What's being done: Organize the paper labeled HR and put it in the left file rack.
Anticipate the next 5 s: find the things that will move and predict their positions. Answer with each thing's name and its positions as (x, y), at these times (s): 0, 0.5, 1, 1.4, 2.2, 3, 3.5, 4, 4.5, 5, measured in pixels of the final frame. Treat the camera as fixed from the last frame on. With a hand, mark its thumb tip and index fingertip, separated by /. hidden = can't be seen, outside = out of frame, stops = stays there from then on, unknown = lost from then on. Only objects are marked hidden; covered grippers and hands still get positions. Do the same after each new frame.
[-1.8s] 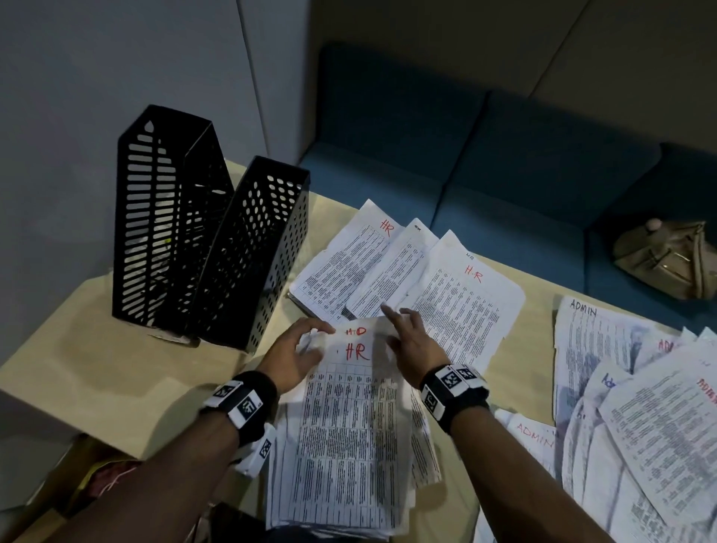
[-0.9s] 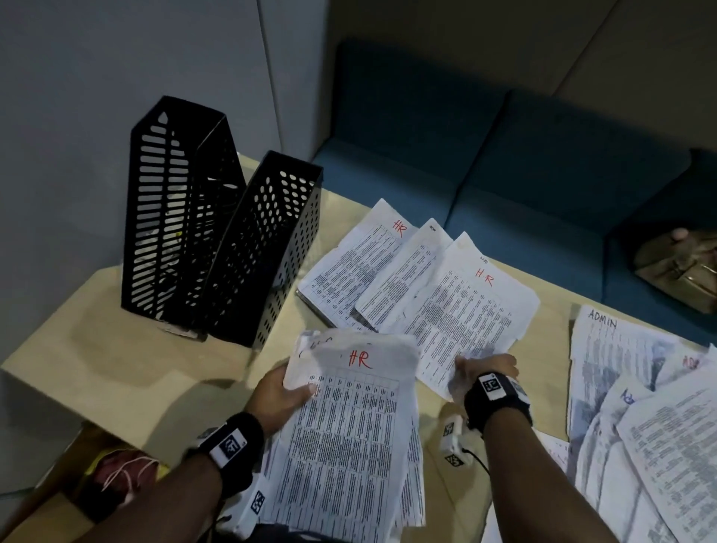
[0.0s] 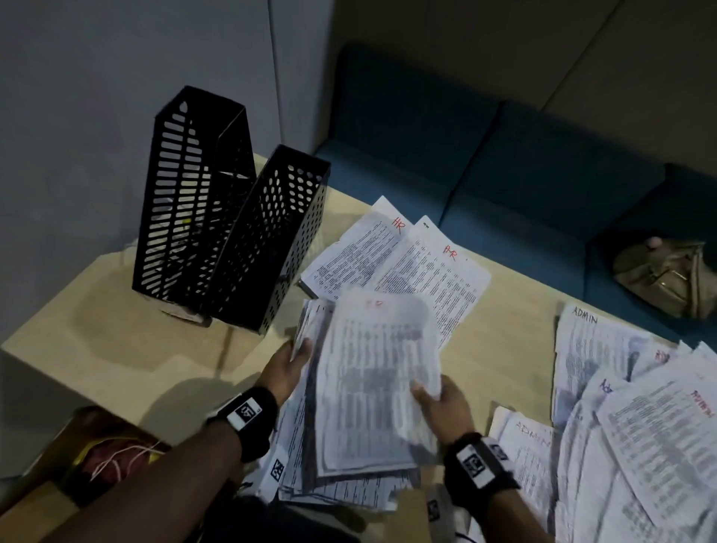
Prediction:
thick stack of HR papers: (308, 425) (337, 432) (329, 412) (307, 405) (302, 406) (311, 407) (343, 416) (353, 440) (365, 419) (366, 431)
printed sheets marked HR in red: (375, 381) (348, 403) (328, 402) (306, 395) (297, 395) (306, 399) hidden hidden hidden hidden
printed sheets marked HR in red: (431, 274) (431, 274) (420, 268) (417, 274) (381, 256) (420, 267) (447, 317) (382, 382) (359, 386) hidden
printed sheets marked HR in red: (353, 252) (353, 252) (353, 252) (353, 252) (336, 261) (371, 271) (374, 318) (325, 407) hidden hidden
left hand: (315, 336)/(306, 336) (320, 374)/(320, 344) (304, 371)/(298, 355) (273, 365)/(275, 341) (274, 363)/(274, 343) (277, 366)/(275, 345) (319, 349)/(308, 333) (328, 379)/(322, 359) (342, 377)/(328, 342) (356, 356)/(335, 317)
right hand: (413, 384)/(419, 379) (364, 335)/(380, 299) (422, 312)/(452, 308) (434, 325)/(442, 332) (393, 303)/(417, 299) (433, 307)/(459, 296) (460, 361)/(467, 355) (434, 349)/(455, 339) (394, 348)/(412, 331) (343, 339)/(355, 312)

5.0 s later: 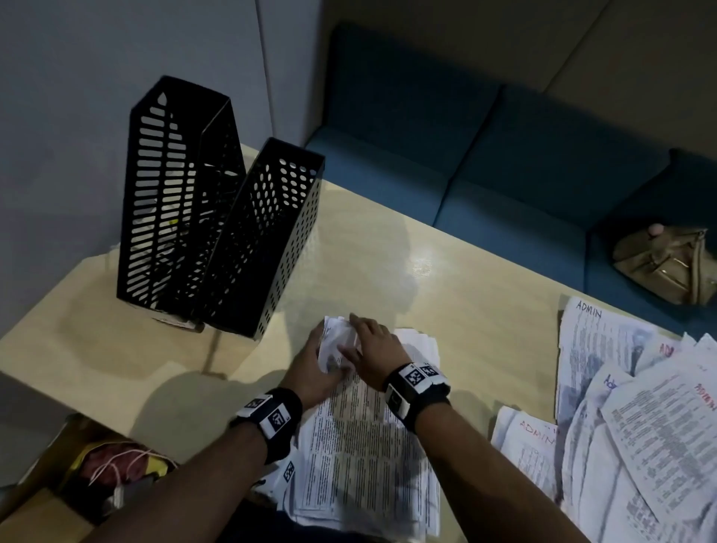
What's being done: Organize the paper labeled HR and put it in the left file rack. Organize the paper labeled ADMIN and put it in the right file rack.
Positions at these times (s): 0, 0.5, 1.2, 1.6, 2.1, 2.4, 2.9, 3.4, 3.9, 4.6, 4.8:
thick stack of HR papers: (367, 437) (361, 435) (365, 410) (444, 287) (423, 324) (388, 327) (242, 185) (273, 185) (248, 165) (283, 228) (283, 228)
left hand: (356, 360)/(333, 318) (372, 344)/(364, 320) (350, 354)/(345, 344) (391, 314)/(390, 284) (362, 351)/(373, 338) (322, 344)/(328, 332) (144, 271)/(131, 233) (216, 243)/(223, 223) (253, 218)/(209, 186) (449, 369)/(493, 347) (508, 428)/(547, 433)
right hand: (342, 342)/(354, 312) (409, 320)/(432, 319) (414, 347)/(420, 341) (501, 308)/(506, 277) (443, 346)/(455, 328) (436, 309)/(437, 298) (238, 262)/(264, 222) (232, 222)/(227, 204) (220, 197)/(227, 169) (515, 373)/(508, 363) (634, 460)/(625, 445)

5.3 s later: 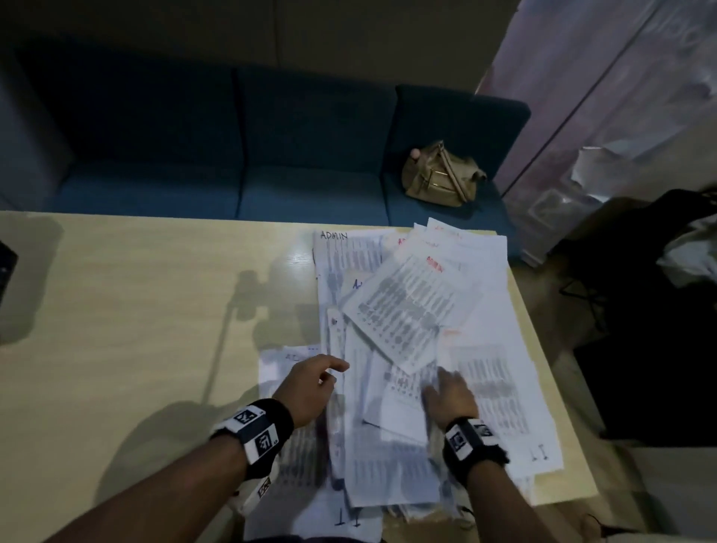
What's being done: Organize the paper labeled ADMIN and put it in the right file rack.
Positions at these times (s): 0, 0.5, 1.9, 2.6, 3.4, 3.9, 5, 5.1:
gathered stack of ADMIN papers: (499, 397) (464, 411) (462, 420) (340, 378) (319, 395) (318, 401) (325, 418) (329, 421)
sheet marked ADMIN in bold red: (409, 305) (409, 305) (409, 305) (411, 301) (439, 348) (477, 311) (346, 376) (352, 390)
left hand: (331, 372)/(348, 365) (395, 395)/(394, 371) (402, 395)/(407, 405) (309, 371)/(308, 361) (285, 386)/(278, 369) (279, 388)/(276, 371) (307, 375)/(307, 365) (307, 388)/(308, 373)
right hand: (424, 383)/(437, 374) (458, 407)/(499, 384) (501, 412)/(503, 421) (429, 324)/(452, 338) (468, 361)/(497, 358) (507, 322)/(514, 320) (389, 343)/(393, 344) (409, 320)/(414, 324)

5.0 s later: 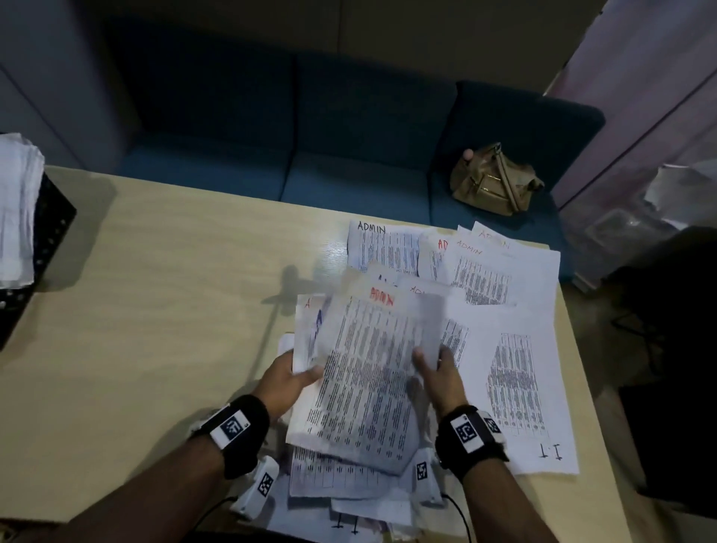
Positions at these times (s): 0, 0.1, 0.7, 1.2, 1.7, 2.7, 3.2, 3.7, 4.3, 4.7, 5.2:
gathered stack of ADMIN papers: (336, 414) (340, 419) (348, 419) (355, 425) (359, 432) (295, 425) (313, 420) (295, 415) (332, 410) (324, 430) (330, 433)
sheet marked ADMIN in bold red: (364, 375) (368, 390) (348, 413) (355, 422) (359, 430) (295, 421) (313, 418) (295, 409) hidden hidden hidden
sheets marked ADMIN and IT: (448, 330) (448, 330) (448, 330) (448, 330) (414, 307) (388, 446) (415, 406) (344, 380) (296, 387) (292, 397) (307, 413)
sheet marked ADMIN in red: hidden hidden (362, 307) (362, 307) (362, 307) (362, 307) (362, 307) (360, 310) (359, 312) (358, 313) (394, 317)
left hand: (324, 366)/(326, 356) (322, 380)/(326, 365) (343, 340)/(334, 308) (333, 334)/(336, 330) (336, 367)/(324, 349) (272, 368)/(267, 350) (271, 366)/(265, 348) (293, 353)/(296, 344) (301, 359)/(313, 304) (307, 362)/(313, 345) (302, 367)/(300, 337)
right hand: (414, 347)/(419, 349) (440, 326)/(444, 332) (404, 333)/(406, 320) (414, 323)/(423, 313) (444, 329)/(447, 330) (436, 387)/(460, 383) (478, 344)/(478, 344) (425, 326)/(426, 334) (370, 324)/(383, 296) (389, 318)/(389, 330) (429, 331)/(441, 328)

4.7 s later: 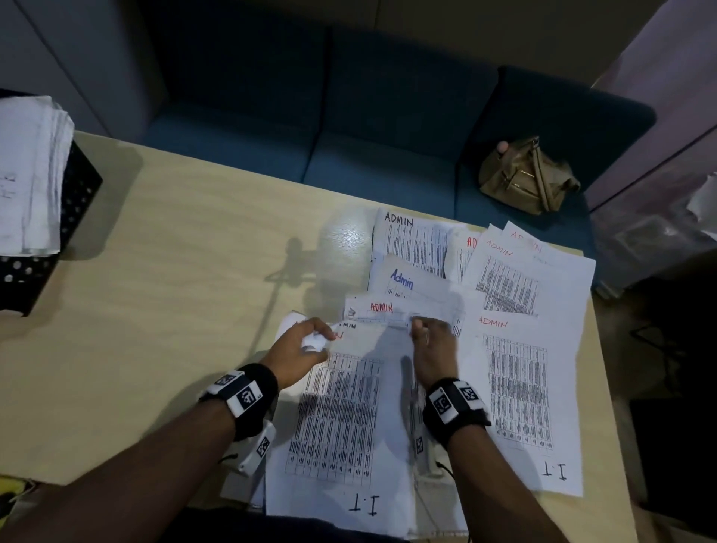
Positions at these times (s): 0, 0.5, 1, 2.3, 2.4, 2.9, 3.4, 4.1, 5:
gathered stack of ADMIN papers: (339, 425) (344, 428) (331, 399) (356, 436) (361, 436) (350, 440) (345, 450) (318, 410) (318, 407)
sheets marked ADMIN and IT: (339, 423) (344, 426) (331, 397) hidden hidden hidden hidden hidden hidden
sheet marked ADMIN in red: (387, 313) (425, 322) (493, 298) (359, 434) (361, 437) (351, 443) (347, 457) (318, 413) (319, 410)
sheet marked Admin in blue: (417, 287) (417, 287) (417, 287) (417, 287) (420, 313) (485, 345) (455, 396) (492, 368) (449, 425)
left hand: (326, 354)/(334, 338) (320, 359)/(320, 328) (296, 339)/(301, 308) (342, 373)/(347, 338) (336, 379)/(341, 365) (331, 373)/(315, 383) (317, 381)/(329, 380) (280, 361)/(285, 350) (277, 359)/(276, 347)
right hand: (413, 317)/(411, 328) (453, 334)/(465, 331) (534, 299)/(532, 302) (415, 327)/(420, 320) (437, 336)/(468, 339) (512, 344)/(517, 357) (475, 394)/(483, 392) (525, 368)/(536, 369) (503, 371)/(496, 367)

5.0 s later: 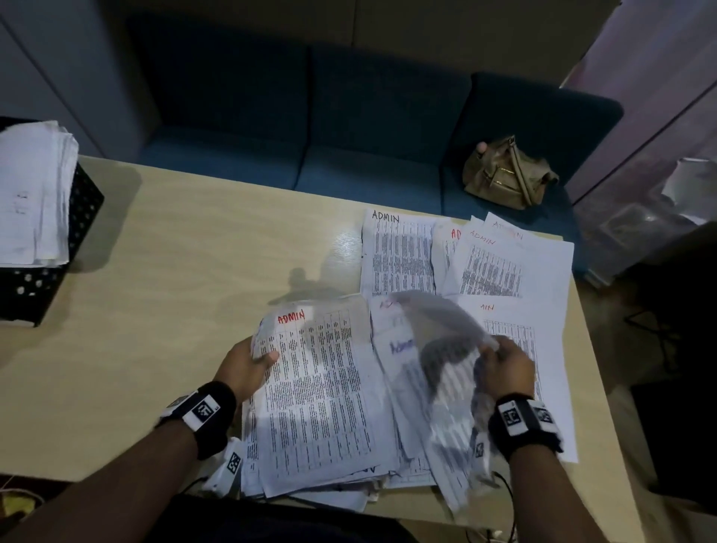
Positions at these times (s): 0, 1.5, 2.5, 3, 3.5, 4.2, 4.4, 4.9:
gathered stack of ADMIN papers: (319, 394) (343, 418) (337, 401) (327, 398) (318, 400) (332, 411) (332, 414) (332, 407)
sheet marked Admin in blue: (437, 386) (345, 413) (337, 401) (330, 396) (318, 394) hidden hidden hidden
sheets marked ADMIN in large red letters: hidden (442, 345) (452, 369) (470, 371) (427, 334) (331, 401) (331, 405) (336, 400)
left hand: (278, 351)/(276, 341) (326, 339)/(335, 323) (300, 351)/(291, 332) (284, 347)/(277, 331) (296, 338)/(293, 321) (301, 357)/(315, 306) (307, 351)/(321, 318) (306, 352)/(321, 307)
right hand: (491, 347)/(485, 344) (345, 335)/(352, 303) (511, 342)/(510, 338) (527, 353)/(528, 353) (481, 318)/(482, 315) (369, 320)/(381, 290) (363, 328)/(363, 310) (484, 372)/(521, 372)

